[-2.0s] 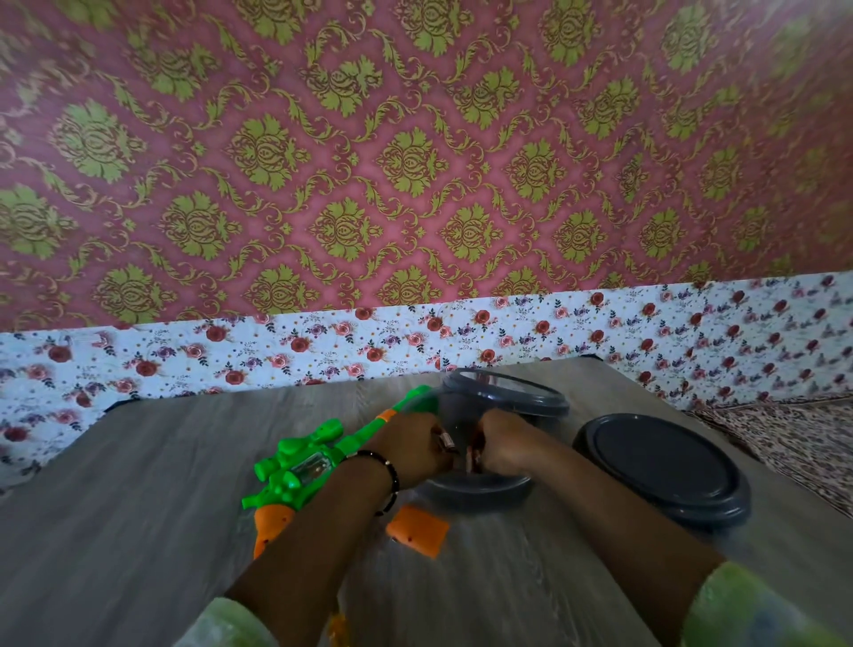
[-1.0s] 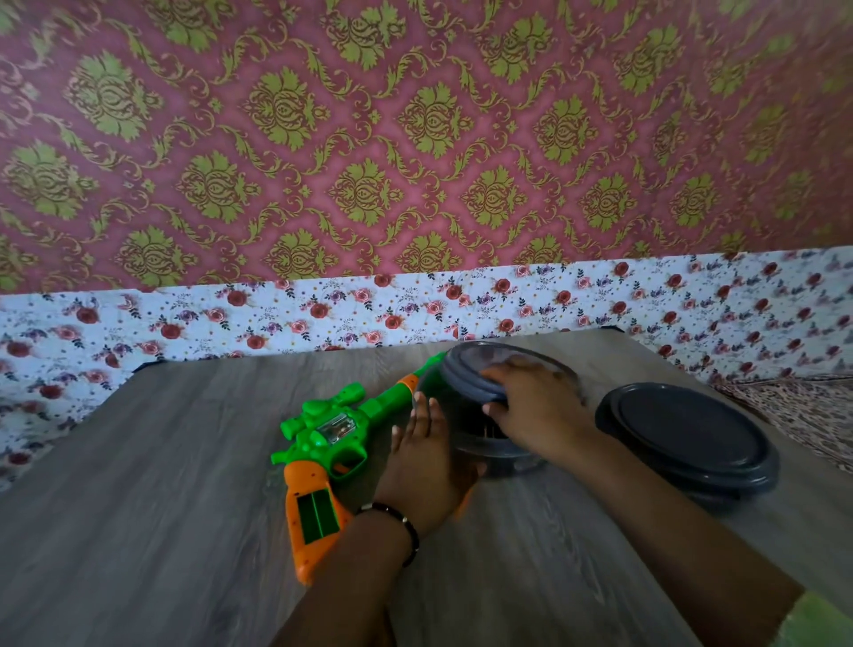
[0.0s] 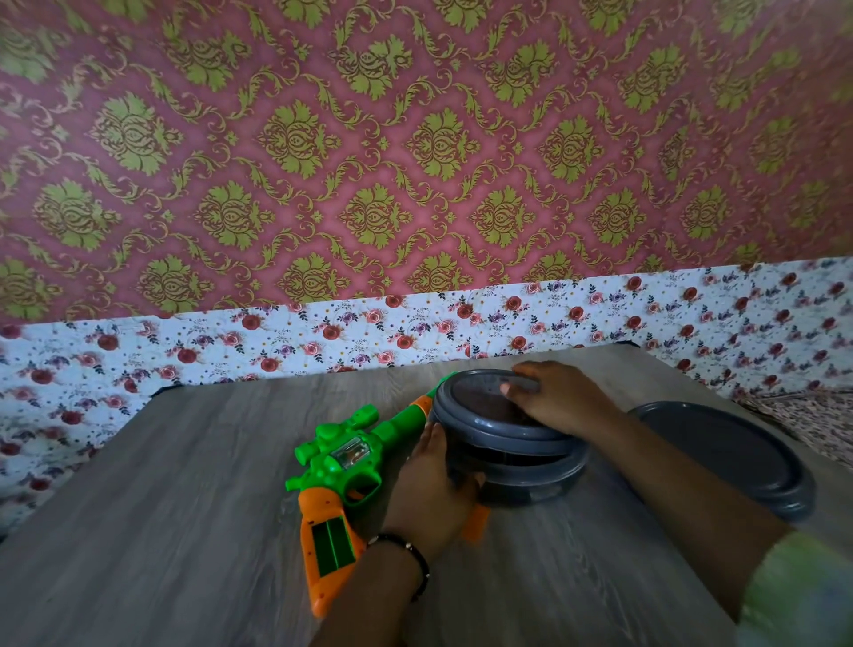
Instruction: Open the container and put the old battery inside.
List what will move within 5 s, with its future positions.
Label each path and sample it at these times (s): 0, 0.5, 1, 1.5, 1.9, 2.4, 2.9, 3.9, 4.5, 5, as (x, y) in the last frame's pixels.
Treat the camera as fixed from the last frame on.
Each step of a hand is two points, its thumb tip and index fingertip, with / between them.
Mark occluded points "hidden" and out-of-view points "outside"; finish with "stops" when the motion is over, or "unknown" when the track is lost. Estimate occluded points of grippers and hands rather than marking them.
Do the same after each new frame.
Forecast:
round translucent grey container: (517, 467) (517, 467) (517, 467) (517, 467) (517, 467) (517, 467) (516, 465) (555, 381) (543, 374) (543, 374)
round grey lid: (504, 407) (505, 408) (506, 409) (502, 414) (503, 415) (506, 417) (508, 414) (548, 348) (542, 344) (542, 344)
round translucent grey container: (717, 487) (717, 487) (717, 487) (717, 487) (717, 487) (717, 487) (717, 487) (693, 472) (688, 476) (632, 511)
round grey lid: (720, 454) (720, 454) (720, 454) (720, 454) (720, 454) (720, 454) (720, 454) (690, 442) (686, 445) (632, 474)
left hand: (478, 472)/(447, 418) (478, 474)/(447, 412) (480, 476)/(461, 400) (476, 462)/(462, 401) (484, 471)/(465, 409) (444, 400)/(437, 430) (445, 396)/(442, 433) (537, 407)/(531, 360) (569, 438)/(536, 389) (643, 570)/(528, 455)
right hand: (498, 385)/(507, 380) (508, 390)/(529, 384) (514, 390)/(543, 374) (514, 387)/(533, 368) (498, 392)/(495, 357) (486, 397)/(476, 376) (512, 375)/(519, 393) (612, 441)/(620, 420) (639, 415)/(640, 432) (609, 431)/(647, 463)

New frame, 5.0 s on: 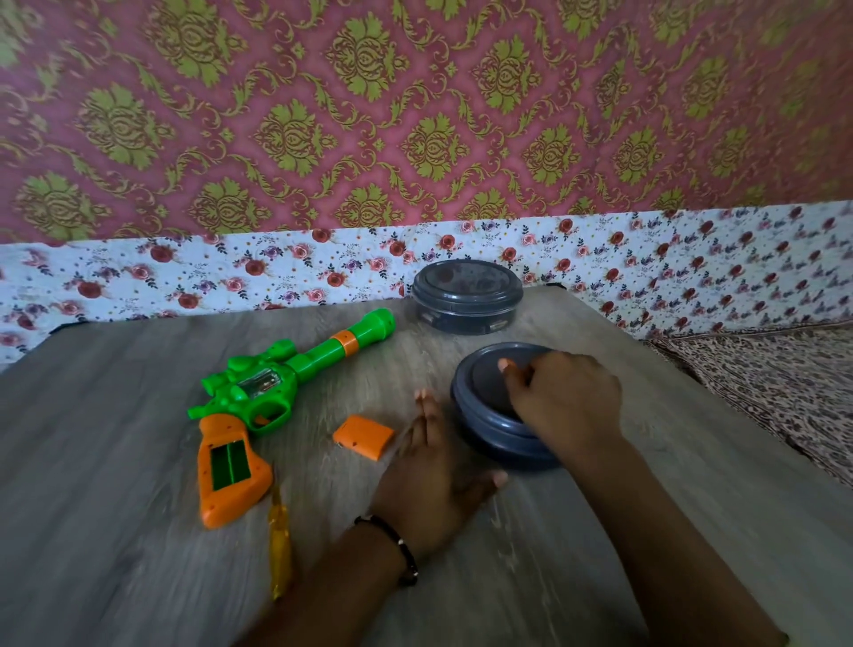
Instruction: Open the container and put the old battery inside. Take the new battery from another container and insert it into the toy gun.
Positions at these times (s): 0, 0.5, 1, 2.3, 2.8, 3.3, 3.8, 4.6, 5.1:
round translucent grey container: (520, 427) (489, 439) (492, 436) (499, 420) stops
round grey lid: (522, 395) (490, 404) (494, 402) (540, 350) stops
blue AA battery: hidden hidden hidden (498, 425) (483, 420) (479, 431) (483, 430) (491, 386) (392, 484)
blue AA battery: hidden hidden hidden hidden hidden hidden hidden (435, 353) (356, 475)
blue AA battery: hidden hidden hidden hidden hidden hidden hidden (478, 382) (379, 485)
left hand: (516, 473)/(431, 379) (507, 484)/(392, 375) (497, 481)/(393, 374) (504, 474)/(431, 367) (499, 476)/(457, 393) (498, 481)/(458, 390) (437, 398)/(432, 378) (438, 355)/(426, 361) (369, 463)/(352, 470)
right hand: (504, 356)/(537, 385) (478, 488)/(478, 387) (477, 453)/(493, 411) (544, 369)/(546, 344) (477, 437)/(471, 436) (488, 432)/(484, 427) (483, 425)/(494, 413) (480, 392)/(483, 380) (387, 492)/(393, 471)

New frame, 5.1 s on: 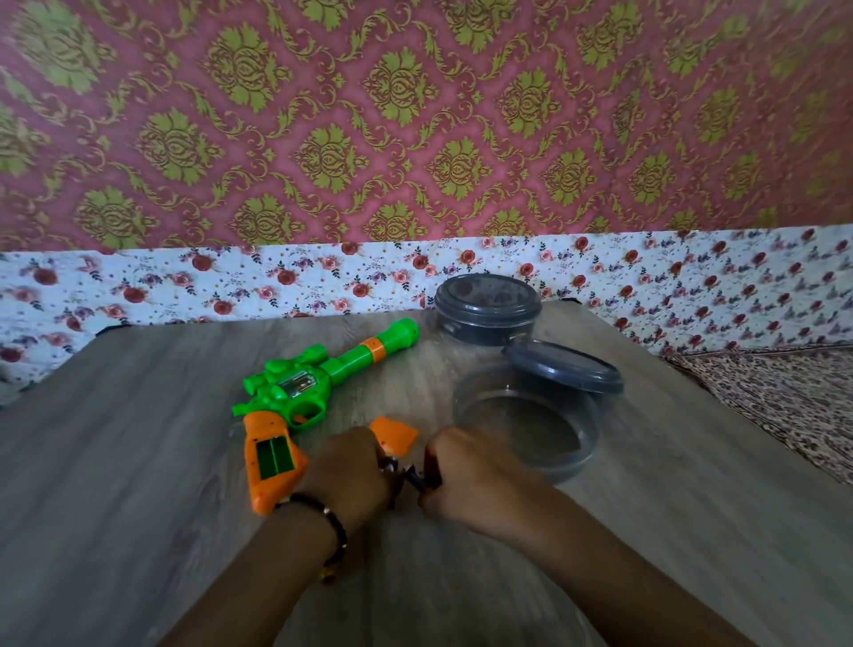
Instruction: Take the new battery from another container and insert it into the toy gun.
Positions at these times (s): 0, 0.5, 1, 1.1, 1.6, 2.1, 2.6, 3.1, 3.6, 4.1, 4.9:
green and orange toy gun: (296, 386) (296, 386) (296, 386) (296, 386) (295, 380) (297, 357) (307, 350) (313, 351) (321, 349) (314, 350) (313, 352)
blue AA battery: (429, 476) (425, 491) (433, 490) (437, 487) (392, 435) (309, 414) (271, 410) (277, 423) (268, 431) (279, 416) (284, 415)
blue AA battery: (392, 470) (399, 490) (401, 493) (398, 488) (398, 488) (398, 488) (398, 488) (398, 488) hidden hidden hidden
left hand: (403, 460)/(387, 466) (401, 468)/(390, 471) (392, 456)/(385, 439) (352, 419)/(344, 427) (305, 426)/(274, 455) (267, 389)/(252, 400) (251, 388)/(265, 389) (256, 393)/(270, 390) (250, 380)/(293, 387) (242, 378)/(287, 386) (248, 379)/(281, 387)
right hand: (423, 485)/(427, 467) (429, 478)/(422, 467) (434, 507)/(422, 470) (437, 500)/(418, 462) (397, 461)/(379, 405) (327, 443)/(297, 394) (288, 422)/(281, 413) (308, 425)/(291, 418) (277, 441)/(280, 439) (281, 434)/(294, 428) (303, 416)/(299, 404)

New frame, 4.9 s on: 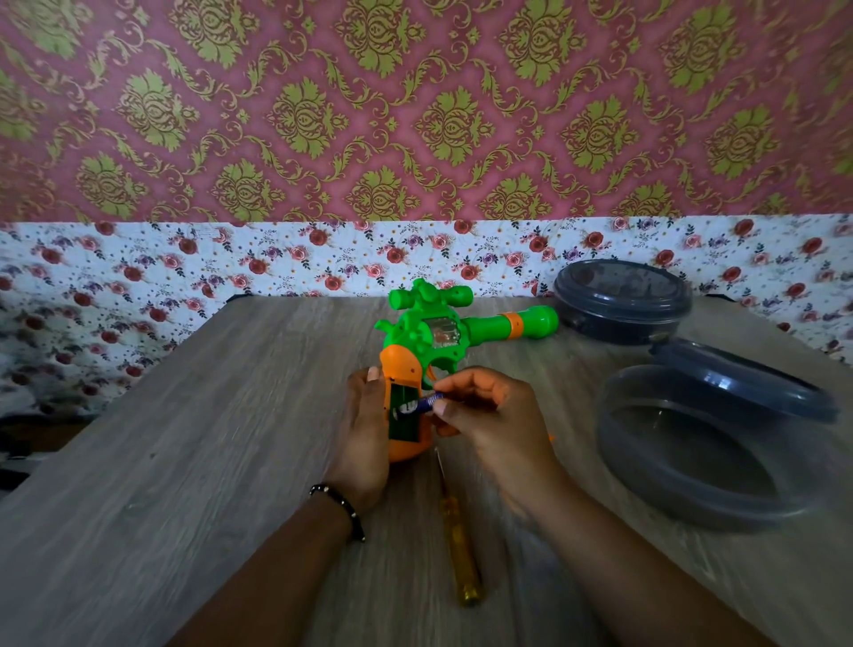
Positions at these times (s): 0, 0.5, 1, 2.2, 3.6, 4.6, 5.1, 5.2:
blue AA battery: (420, 404) (422, 419) (420, 421) (431, 423) (435, 397) (414, 426) (409, 424) (408, 423)
left hand: (380, 359)/(401, 369) (383, 365)/(400, 369) (389, 368)/(409, 371) (379, 373)/(396, 375) (382, 375)/(398, 375) (383, 371)/(393, 376) (401, 379)/(388, 369) (402, 382)/(387, 368)
right hand: (432, 405)/(433, 392) (428, 403)/(430, 397) (424, 403)/(421, 398) (423, 432)/(421, 413) (428, 399)/(426, 371) (434, 425)/(405, 412) (454, 412)/(416, 391) (452, 402)/(418, 387)

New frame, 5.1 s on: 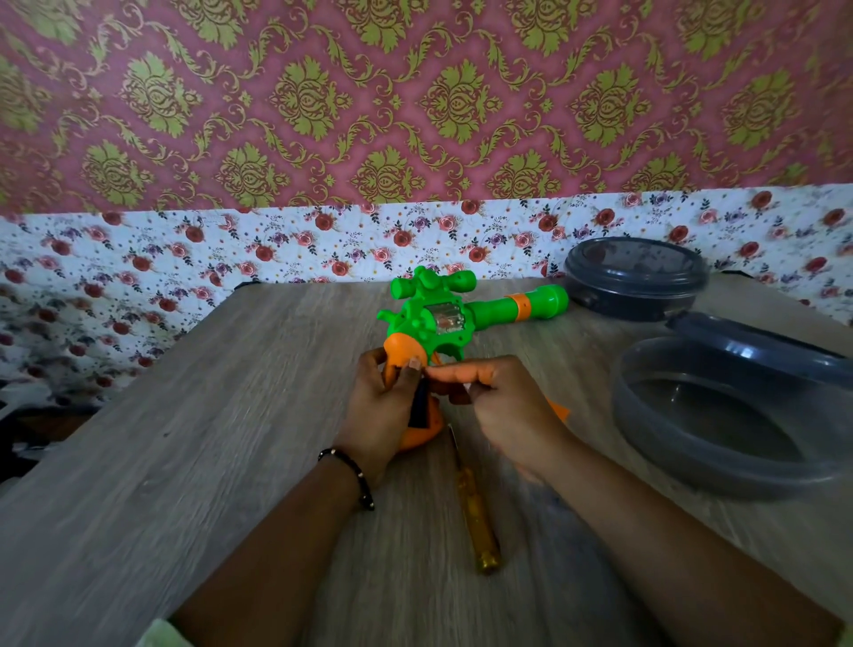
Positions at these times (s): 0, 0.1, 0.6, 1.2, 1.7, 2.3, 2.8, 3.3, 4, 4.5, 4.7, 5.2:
blue AA battery: hidden hidden hidden hidden hidden hidden (560, 476) (434, 414) (420, 398) (431, 403) (431, 405) hidden
left hand: (412, 356)/(398, 347) (413, 359)/(398, 346) (411, 361)/(397, 338) (421, 343)/(411, 338) (414, 360)/(405, 338) (415, 370)/(402, 352) (380, 334)/(408, 347) (367, 331)/(443, 359) (378, 332)/(454, 364) (422, 347)/(441, 339) (427, 391)/(442, 344) (424, 356)/(420, 350)
right hand: (466, 387)/(427, 367) (464, 378)/(429, 363) (450, 391)/(424, 371) (445, 414)/(432, 411) (463, 403)/(425, 374) (473, 391)/(433, 366) (565, 509)/(553, 439) (426, 445)/(431, 387) (415, 410)/(418, 381) (425, 373)/(467, 392) (429, 372)/(469, 393) (546, 469)/(567, 435)

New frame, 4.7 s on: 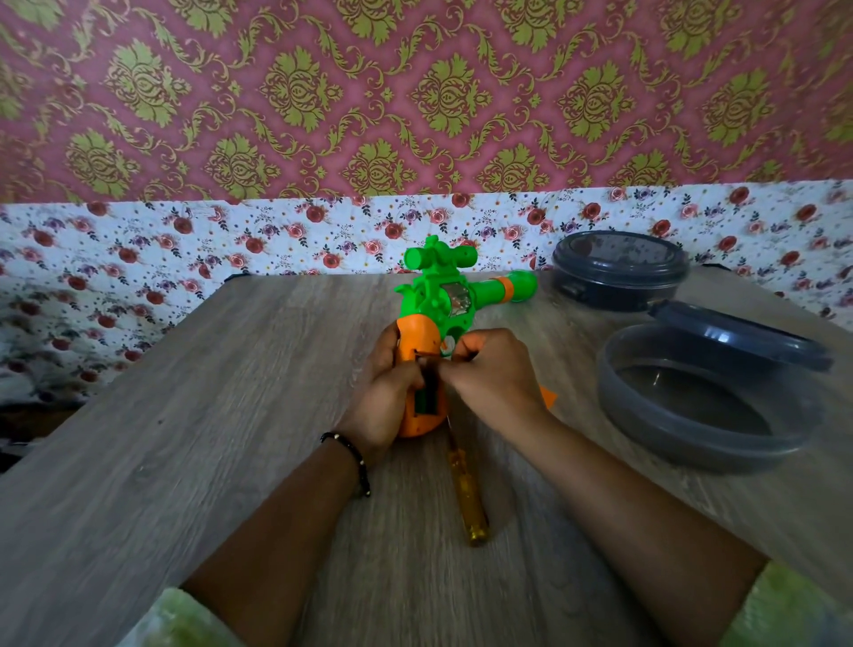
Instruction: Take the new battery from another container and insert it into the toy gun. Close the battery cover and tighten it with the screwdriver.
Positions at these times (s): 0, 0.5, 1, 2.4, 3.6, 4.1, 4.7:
green and orange toy gun: (445, 302) (432, 304) (429, 303) (430, 302) (425, 305) (430, 304) (437, 300)
orange battery cover: (548, 398) (548, 398) (548, 398) (548, 398) (521, 398) (502, 361) (404, 379)
blue AA battery: (425, 390) hidden hidden (412, 380) (405, 385) (409, 385) hidden
blue AA battery: (572, 467) (572, 467) (448, 371) (405, 374) (399, 386) (402, 386) hidden
left hand: (421, 376)/(435, 330) (417, 342)/(413, 337) (415, 341)/(411, 342) (399, 335)/(415, 349) (402, 343)/(410, 343) (388, 334)/(413, 337) (386, 342)/(424, 342)
right hand: (423, 358)/(462, 377) (536, 448)/(555, 416) (444, 383)/(436, 367) (423, 398)/(420, 398) (538, 408)/(489, 382) (496, 390)/(490, 336) (423, 405)/(402, 374)

